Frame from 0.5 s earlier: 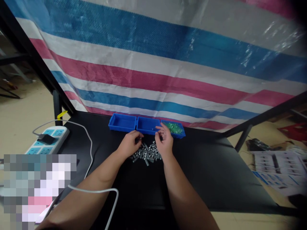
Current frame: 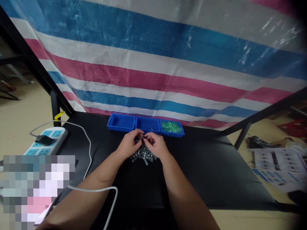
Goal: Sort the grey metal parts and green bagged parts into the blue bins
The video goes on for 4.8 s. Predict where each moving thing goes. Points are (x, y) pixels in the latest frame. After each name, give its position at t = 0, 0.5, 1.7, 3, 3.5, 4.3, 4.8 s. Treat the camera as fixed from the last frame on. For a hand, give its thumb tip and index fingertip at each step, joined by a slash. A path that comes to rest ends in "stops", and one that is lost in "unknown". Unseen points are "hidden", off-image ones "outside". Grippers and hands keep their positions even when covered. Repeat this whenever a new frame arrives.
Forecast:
small silver metal part: hidden hidden hidden (164, 142) (164, 142) (156, 127) hidden
left hand: (140, 140)/(144, 135) (142, 142)/(146, 133) (141, 143)/(145, 142) stops
right hand: (146, 139)/(144, 137) (148, 141)/(147, 141) (156, 137)/(155, 137) (164, 131)/(162, 130) (164, 141)/(165, 140) (156, 133)/(158, 124) (160, 138)/(161, 138)

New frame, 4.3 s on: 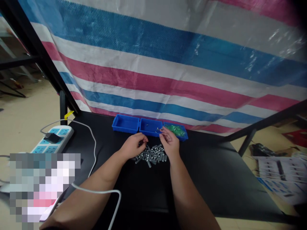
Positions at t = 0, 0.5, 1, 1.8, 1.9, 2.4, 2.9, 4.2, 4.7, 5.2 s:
small silver metal part: hidden hidden (163, 148) (170, 133) hidden hidden hidden hidden hidden hidden
small silver metal part: hidden hidden hidden hidden hidden hidden hidden (159, 146) (160, 134) hidden
right hand: (160, 135)/(163, 127) (164, 140)/(164, 140) (161, 148)/(163, 149) (168, 132)/(169, 132) (168, 135)/(169, 136) (161, 148)/(161, 148) (160, 148)/(160, 148) (161, 148)/(158, 147) (159, 134)/(161, 134) (161, 135)/(161, 136)

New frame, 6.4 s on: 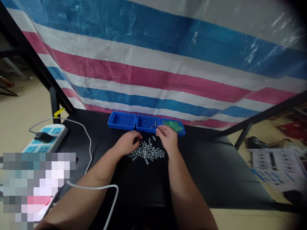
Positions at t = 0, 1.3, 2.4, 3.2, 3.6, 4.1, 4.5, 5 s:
small silver metal part: hidden hidden (151, 144) (158, 128) hidden hidden hidden hidden
small silver metal part: hidden hidden hidden hidden hidden (153, 147) (153, 140) (155, 127)
right hand: (157, 130)/(157, 127) (162, 129)/(161, 128) (152, 145)/(150, 145) (157, 130)/(157, 128) (156, 137)/(154, 136) (155, 148)/(153, 146) (154, 141)/(153, 139) (155, 129)/(155, 126)

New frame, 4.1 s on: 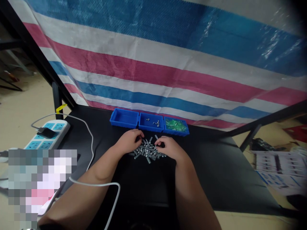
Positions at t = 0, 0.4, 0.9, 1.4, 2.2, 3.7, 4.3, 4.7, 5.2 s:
small silver metal part: (155, 146) (156, 139) (158, 126) hidden hidden hidden hidden hidden hidden
small silver metal part: hidden hidden hidden (150, 143) (158, 125) hidden hidden hidden hidden
small silver metal part: hidden hidden hidden hidden hidden hidden hidden (146, 139) (158, 126)
right hand: (158, 148)/(155, 145) (157, 140)/(156, 138) (158, 128)/(158, 125) (151, 144)/(149, 144) (158, 128)/(158, 124) (160, 128)/(160, 123) (148, 138)/(147, 135) (147, 140)/(145, 138) (158, 128)/(160, 123)

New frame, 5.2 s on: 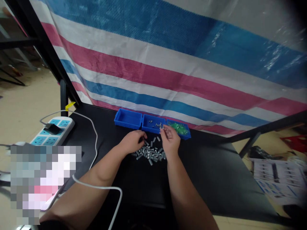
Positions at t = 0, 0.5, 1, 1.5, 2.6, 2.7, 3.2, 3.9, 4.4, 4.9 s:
small silver metal part: hidden hidden (147, 145) (152, 135) hidden hidden hidden hidden hidden hidden
small silver metal part: hidden hidden hidden hidden (155, 150) (155, 148) (162, 131) hidden hidden hidden
small silver metal part: hidden hidden hidden hidden hidden hidden hidden hidden (154, 147) (162, 128)
right hand: (161, 130)/(163, 125) (157, 134)/(155, 131) (148, 147)/(146, 146) (154, 136)/(152, 136) (158, 150)/(154, 149) (158, 149)/(154, 149) (162, 133)/(161, 131) (156, 142)/(155, 142) (155, 148)/(154, 147) (162, 129)/(161, 127)

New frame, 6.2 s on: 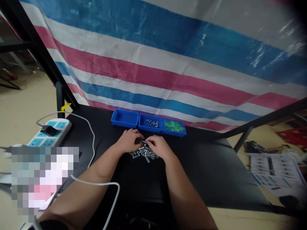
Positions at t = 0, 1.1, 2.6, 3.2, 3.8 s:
small silver metal part: hidden hidden (146, 139) (159, 132) hidden
left hand: (143, 144)/(144, 139) (134, 135)/(134, 134) (135, 134)/(137, 132) (134, 134)/(134, 133) (133, 133)/(133, 132)
right hand: (148, 142)/(145, 143) (153, 141)/(152, 141) (148, 140)/(146, 139) (159, 134)/(157, 133) (170, 136)/(169, 133)

